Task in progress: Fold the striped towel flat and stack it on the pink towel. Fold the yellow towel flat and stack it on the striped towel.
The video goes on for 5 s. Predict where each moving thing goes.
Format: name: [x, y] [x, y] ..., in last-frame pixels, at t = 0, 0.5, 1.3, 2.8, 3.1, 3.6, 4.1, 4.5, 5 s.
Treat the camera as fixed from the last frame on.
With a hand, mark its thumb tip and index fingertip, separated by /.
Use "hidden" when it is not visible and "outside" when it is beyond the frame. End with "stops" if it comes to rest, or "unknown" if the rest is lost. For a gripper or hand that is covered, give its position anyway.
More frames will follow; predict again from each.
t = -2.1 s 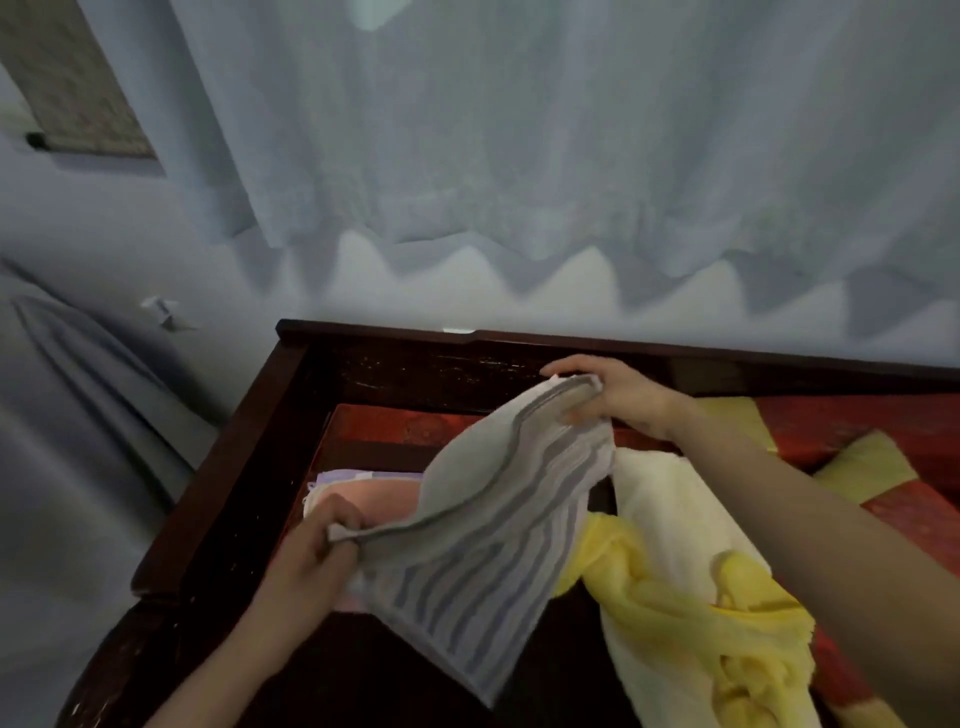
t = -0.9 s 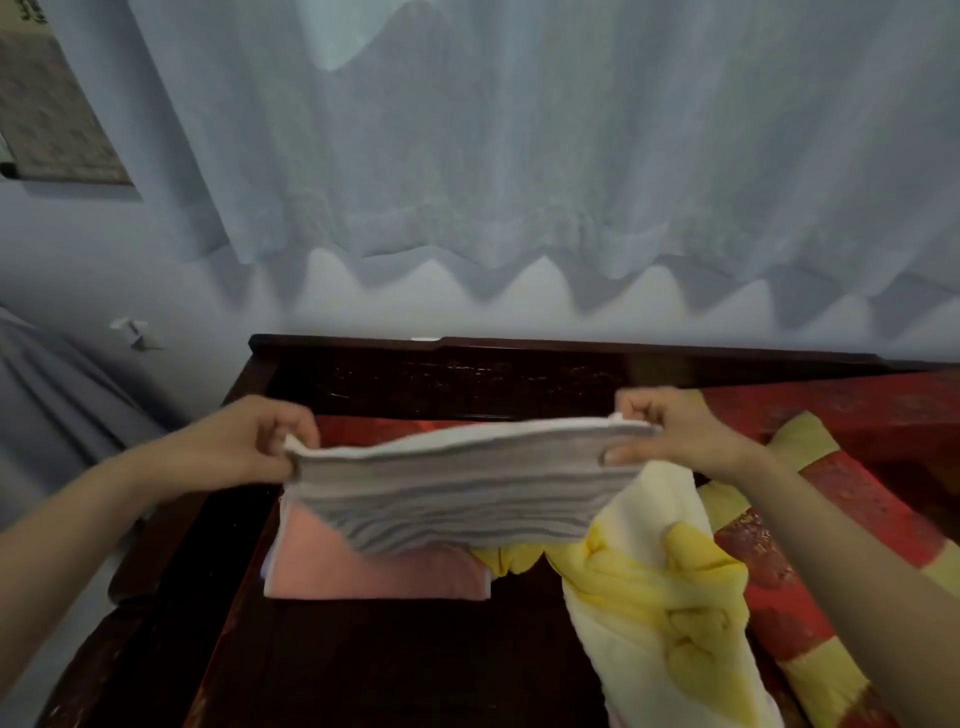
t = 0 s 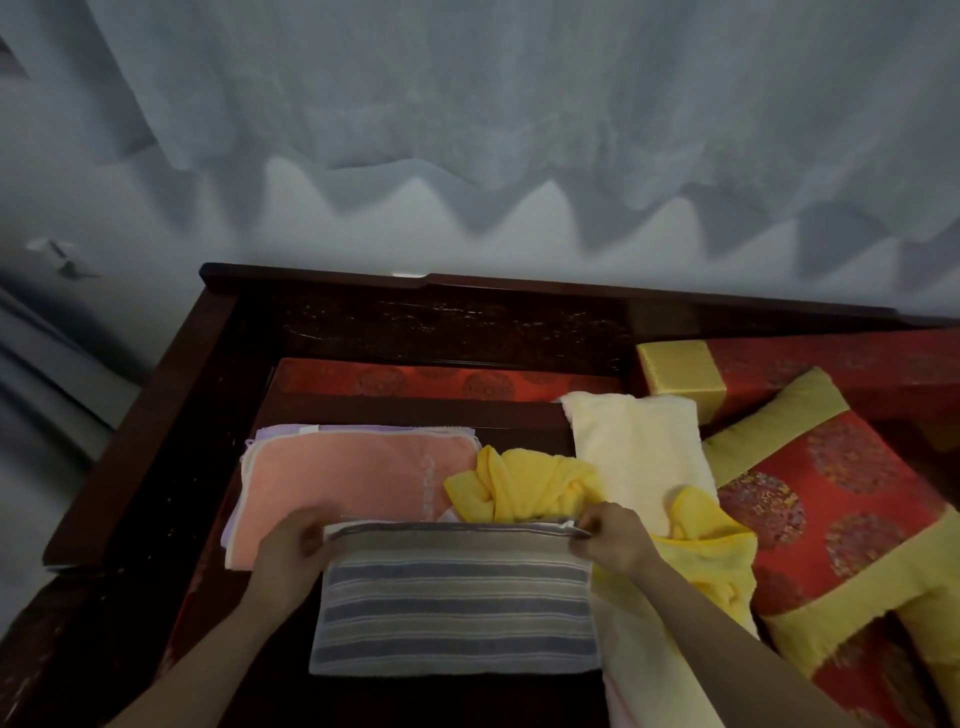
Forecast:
grey striped towel: [456, 597] [434, 581] [354, 494] [332, 486] stops
bright yellow towel: [578, 492] [578, 492] [578, 492] [546, 481] [521, 423] [564, 391] outside [515, 251] [491, 560]
left hand: [344, 545]/[338, 516] [318, 588]/[328, 549] [261, 446]/[251, 447] [577, 318]/[617, 294] [525, 204]/[552, 171] [430, 342]/[420, 329] unknown
right hand: [572, 546]/[577, 538] [560, 545]/[581, 528] [454, 437]/[466, 433] [614, 357]/[583, 305] [608, 263]/[580, 264] [700, 154]/[692, 172] unknown

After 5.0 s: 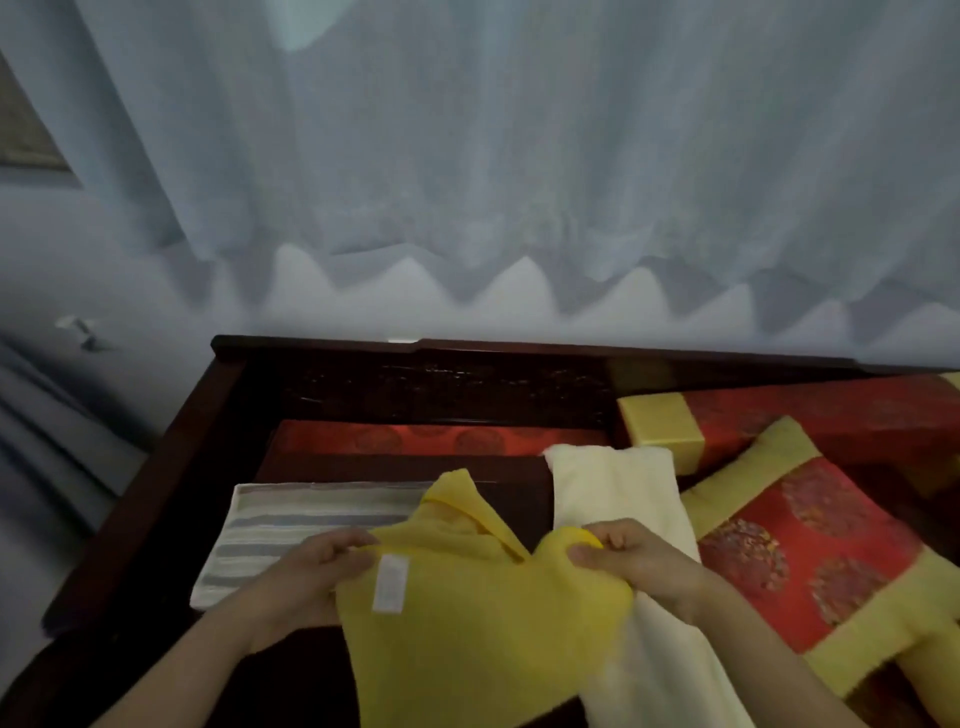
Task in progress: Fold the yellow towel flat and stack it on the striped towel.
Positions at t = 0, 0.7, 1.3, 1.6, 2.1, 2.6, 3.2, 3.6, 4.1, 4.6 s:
bright yellow towel: [473, 608] [441, 591] [524, 664] [522, 654] [520, 658] [525, 665] [532, 666] [537, 671] [536, 663] [593, 576]
left hand: [385, 560]/[385, 561] [386, 546]/[388, 552] [424, 657]/[392, 620] [435, 657]/[426, 641] [492, 582]/[493, 584] [489, 601]/[490, 595] [519, 591]/[508, 588] [508, 621]/[509, 575] [518, 627]/[518, 603] [521, 545]/[526, 529]
right hand: [565, 553]/[562, 569] [466, 493]/[469, 504] [640, 701]/[653, 707] [640, 694]/[655, 695] [619, 641]/[615, 636] [607, 619]/[617, 602] [600, 620]/[605, 600] [623, 614]/[617, 601] [642, 617]/[644, 619] [717, 480]/[710, 488]

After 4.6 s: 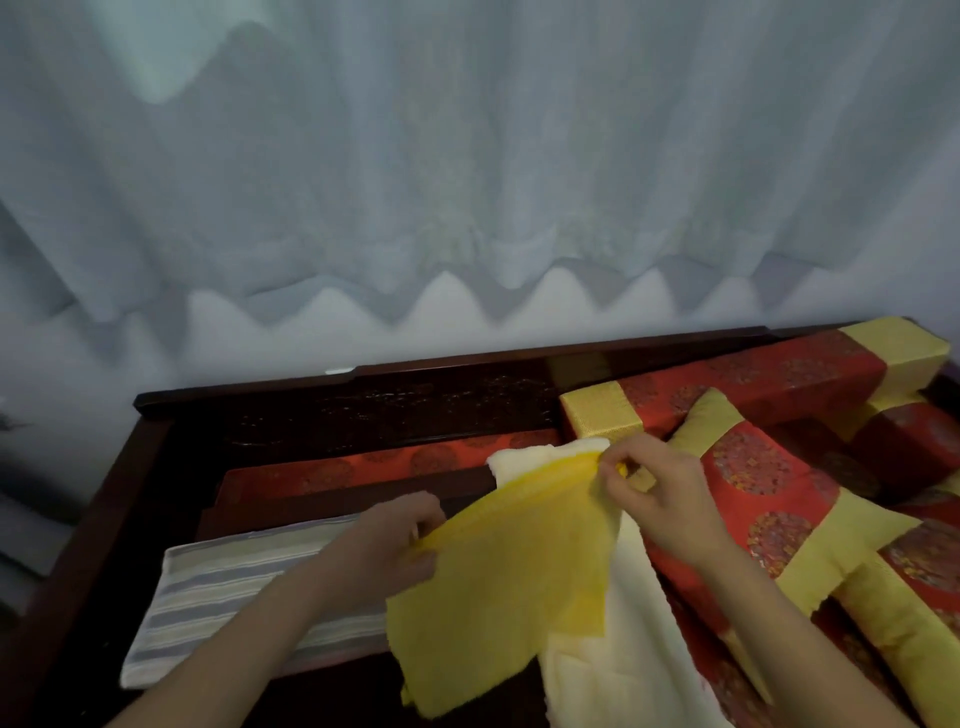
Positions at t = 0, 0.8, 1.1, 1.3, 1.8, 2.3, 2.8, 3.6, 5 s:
bright yellow towel: [507, 578] [489, 514] [482, 490] [541, 470] [562, 599] [554, 548] [553, 548] [495, 513] [263, 594]
left hand: [437, 560]/[440, 544] [359, 431]/[381, 410] [368, 378]/[374, 382] [393, 428]/[404, 428] [444, 623]/[465, 620] [469, 490]/[460, 482] [486, 513]/[469, 517] [413, 492]/[400, 482] [495, 554]/[482, 551]
right hand: [606, 466]/[602, 474] [639, 401]/[638, 397] [639, 403]/[633, 405] [677, 412]/[672, 425] [662, 628]/[669, 641] [631, 516]/[629, 512] [629, 521]/[635, 520] [570, 474]/[576, 459] [586, 549]/[579, 542]

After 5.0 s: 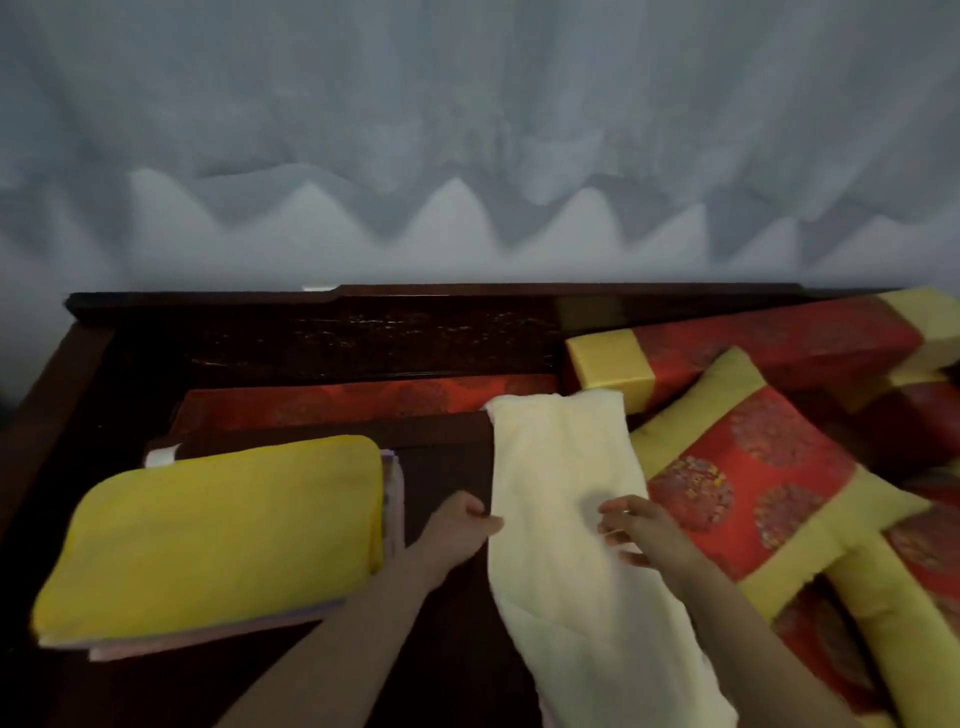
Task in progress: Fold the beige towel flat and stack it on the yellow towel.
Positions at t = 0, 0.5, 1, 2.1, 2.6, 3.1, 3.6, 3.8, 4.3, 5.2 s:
beige towel: [582, 558] [619, 571] [556, 568] [445, 513] [413, 478] [361, 501] [390, 505] [394, 510] [417, 597] [529, 475]
left hand: [504, 520]/[487, 514] [523, 521]/[518, 515] [576, 417]/[578, 424] [256, 323]/[304, 323] [123, 335]/[129, 351] [2, 456]/outside [229, 306]/[241, 286] [334, 357]/[332, 344] [431, 451]/[442, 430] [436, 468]/[437, 474]
right hand: [607, 523]/[599, 513] [631, 570]/[629, 564] [623, 430]/[608, 405] [532, 483]/[535, 448] [598, 433]/[635, 439] [681, 444]/[724, 449] [630, 366]/[597, 322] [563, 400]/[537, 399] [445, 454]/[448, 438] [539, 209]/[578, 187]

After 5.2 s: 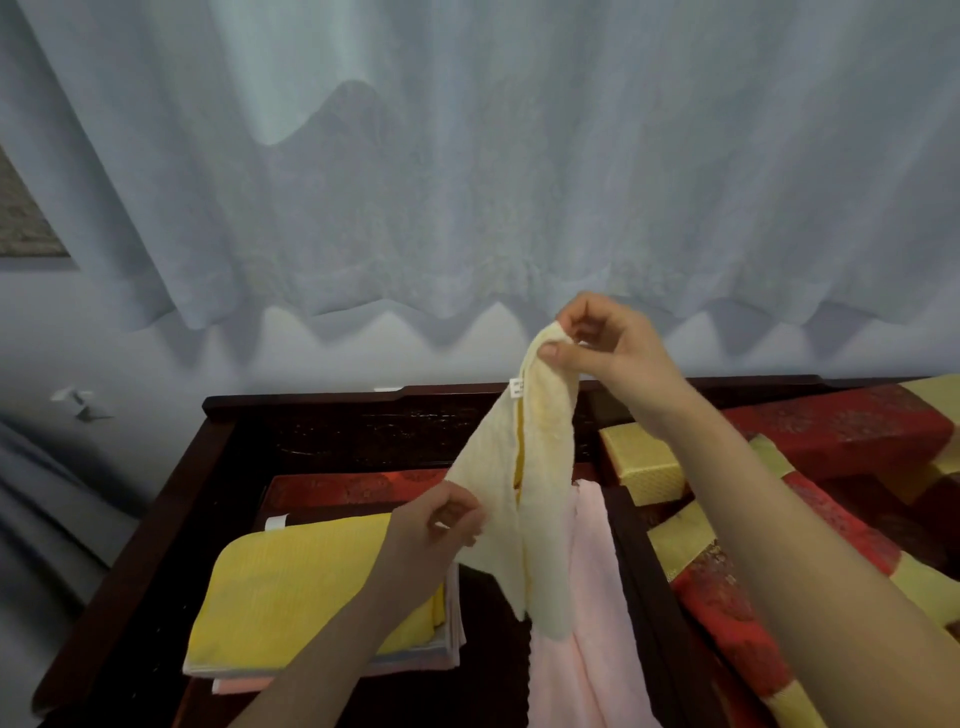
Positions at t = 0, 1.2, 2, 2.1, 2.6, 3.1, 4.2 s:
beige towel: [528, 480] [606, 518] [585, 498] [586, 511] [624, 561] [645, 574] [543, 435]
left hand: [482, 515]/[483, 517] [576, 612]/[594, 520] [451, 580]/[440, 571] [481, 606]/[444, 584] [464, 635]/[443, 629] [558, 690]/[543, 688] [443, 343]/[462, 330]
right hand: [538, 353]/[557, 343] [599, 388]/[613, 367] [685, 401]/[691, 400] [689, 398]/[696, 398] [690, 420]/[697, 415] [707, 475]/[700, 459] [701, 372]/[716, 387]

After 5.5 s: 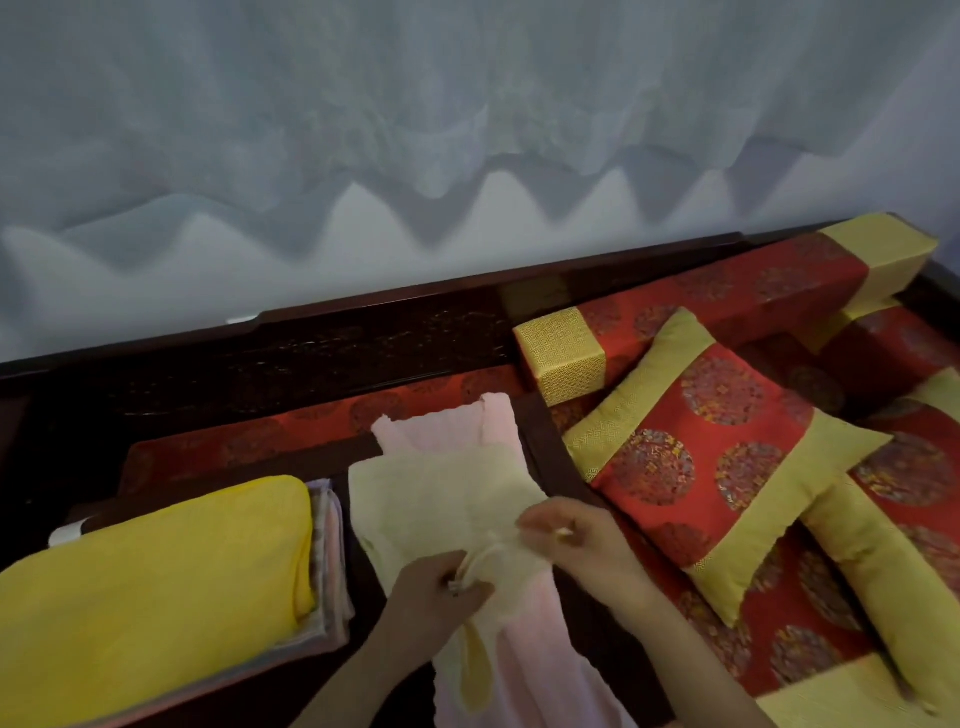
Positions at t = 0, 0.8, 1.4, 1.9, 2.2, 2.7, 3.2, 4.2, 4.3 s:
beige towel: [447, 525] [432, 546] [434, 545] [447, 532] [450, 528] [446, 523] [457, 526] stops
left hand: [495, 585]/[481, 596] [432, 583]/[406, 610] [405, 591]/[405, 577] [470, 631]/[483, 604] [437, 565]/[436, 568] [426, 524]/[414, 521] [427, 534]/[414, 531] [459, 602]/[459, 575] [457, 601]/[455, 578]
right hand: [521, 537]/[523, 534] [490, 539]/[506, 463] [527, 476]/[548, 480] [493, 616]/[470, 559] [552, 528]/[541, 521] [522, 538]/[510, 523] [579, 537]/[554, 519] [575, 523]/[566, 520] [610, 517]/[625, 498]

